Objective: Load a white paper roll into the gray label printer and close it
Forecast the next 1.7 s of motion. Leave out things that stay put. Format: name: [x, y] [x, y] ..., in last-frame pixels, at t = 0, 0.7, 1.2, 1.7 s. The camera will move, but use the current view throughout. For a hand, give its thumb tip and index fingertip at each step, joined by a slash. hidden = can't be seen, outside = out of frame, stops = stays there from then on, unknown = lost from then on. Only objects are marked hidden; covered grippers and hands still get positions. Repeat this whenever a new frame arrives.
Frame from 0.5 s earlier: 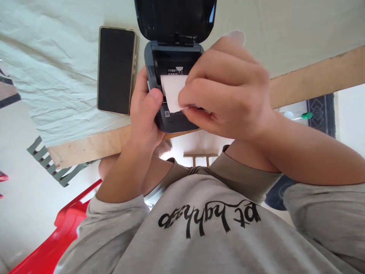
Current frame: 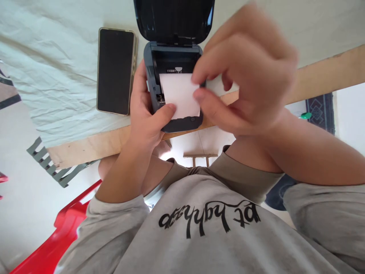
white paper roll with narrow core: [179, 90] [183, 109] [183, 119] [183, 118]
left hand: [174, 107]/[160, 63] [175, 113]/[158, 67] [161, 97]/[167, 73] unknown
right hand: [193, 105]/[188, 95] [206, 81]/[194, 82] [195, 98]/[179, 58] [196, 101]/[180, 58]

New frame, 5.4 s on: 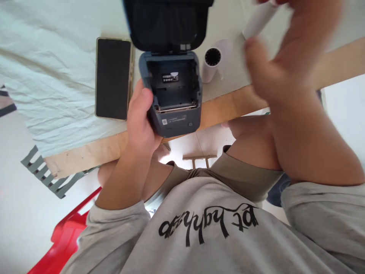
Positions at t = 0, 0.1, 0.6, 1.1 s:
white paper roll with wide core: [216, 61] [216, 61] [231, 27] [168, 70]
left hand: [141, 84]/[162, 79] [144, 81]/[166, 75] [146, 81]/[165, 72] [140, 83]/[164, 81]
right hand: [235, 53]/outside [207, 75]/[203, 27] [225, 57]/[227, 18] [176, 74]/[145, 56]

